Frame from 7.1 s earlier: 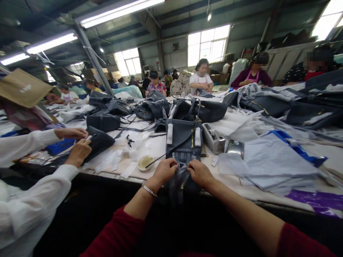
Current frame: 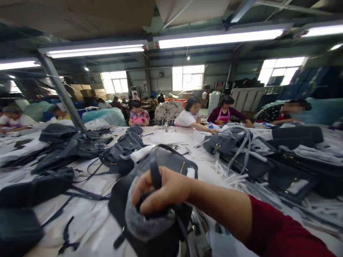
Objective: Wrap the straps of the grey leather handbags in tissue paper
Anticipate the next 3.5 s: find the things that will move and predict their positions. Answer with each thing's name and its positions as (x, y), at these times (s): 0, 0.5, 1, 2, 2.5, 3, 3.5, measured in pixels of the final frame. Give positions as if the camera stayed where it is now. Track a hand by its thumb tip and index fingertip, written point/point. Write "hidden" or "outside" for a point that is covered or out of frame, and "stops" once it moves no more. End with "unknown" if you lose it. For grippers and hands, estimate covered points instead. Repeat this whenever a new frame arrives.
grey leather handbag with gold zipper: (155, 203) outside outside outside outside outside outside
right hand: (141, 216)/(134, 204) outside outside unknown

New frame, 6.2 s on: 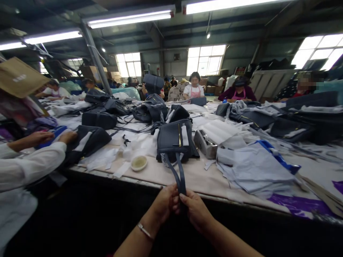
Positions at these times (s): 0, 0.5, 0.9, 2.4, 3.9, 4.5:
grey leather handbag with gold zipper: (176, 141) (174, 142) (173, 143) (170, 146) (173, 143) (173, 147)
long white tissue paper sleeve: hidden hidden hidden hidden (95, 175) (155, 205)
left hand: (175, 184)/(180, 190) (176, 208)/(183, 215) (173, 220)/(178, 224) (174, 256)/outside (87, 182)/(87, 187) (166, 222)/(166, 223)
right hand: (179, 194)/(177, 194) (178, 195)/(174, 197) (174, 202)/(173, 205) (178, 215)/(175, 208) (183, 202)/(181, 201) (177, 230)/(170, 234)

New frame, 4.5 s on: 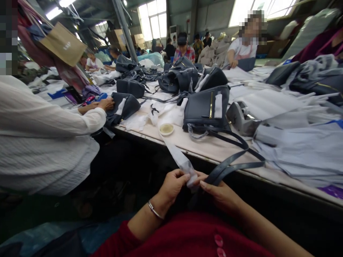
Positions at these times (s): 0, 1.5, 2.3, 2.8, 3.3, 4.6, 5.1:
long white tissue paper sleeve: (181, 161) (165, 168) (200, 175) (203, 168) (195, 175) (193, 176) (196, 182)
left hand: (191, 175)/(190, 176) (146, 138)/(146, 139) (172, 132)/(167, 128) (180, 152)/(180, 164) (196, 164)/(194, 168) (197, 170)/(191, 175) (203, 179)/(195, 183)
right hand: (202, 182)/(195, 183) (210, 179)/(208, 177) (200, 182)/(194, 182) (201, 179)/(195, 180) (197, 193)/(191, 194) (227, 159)/(220, 159) (219, 156)/(214, 158)

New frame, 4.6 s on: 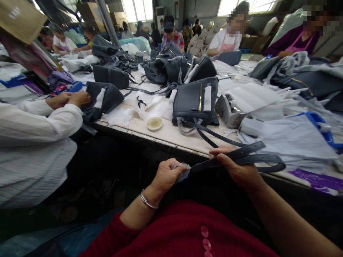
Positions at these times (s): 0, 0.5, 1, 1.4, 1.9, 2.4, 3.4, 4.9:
long white tissue paper sleeve: (183, 173) (186, 178) (185, 181) (184, 182) (185, 179) (182, 178) (199, 166) (200, 174)
left hand: (187, 166)/(181, 172) (193, 175)/(185, 179) (193, 175)/(186, 180) (191, 174)/(185, 178) (191, 172)/(185, 178) (190, 162)/(185, 169) (193, 175)/(192, 166) (195, 182)/(186, 155)
right hand: (217, 154)/(209, 154) (209, 151)/(204, 153) (209, 151)/(205, 152) (209, 152)/(205, 154) (202, 156)/(198, 159) (200, 166)/(198, 179) (214, 146)/(194, 154) (199, 156)/(196, 159)

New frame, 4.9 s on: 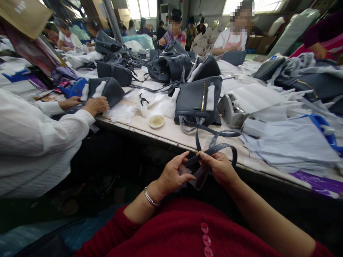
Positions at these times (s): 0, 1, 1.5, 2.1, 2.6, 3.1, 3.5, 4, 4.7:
long white tissue paper sleeve: (200, 171) (197, 173) (196, 178) (193, 179) (191, 170) (191, 173) (194, 175) (191, 173) (184, 176)
left hand: (195, 179)/(188, 153) (192, 175)/(191, 152) (193, 176)/(188, 156) (187, 169)/(189, 172) (191, 168)/(194, 171) (188, 173)/(190, 176) (192, 169)/(194, 172) (190, 168)/(191, 170) (188, 167)/(189, 167)
right hand: (200, 154)/(198, 157) (189, 169)/(186, 172) (190, 169)/(189, 173) (207, 150)/(199, 157) (195, 165)/(184, 159) (220, 145)/(207, 144) (208, 153)/(197, 149) (202, 160)/(191, 154) (187, 174)/(181, 160)

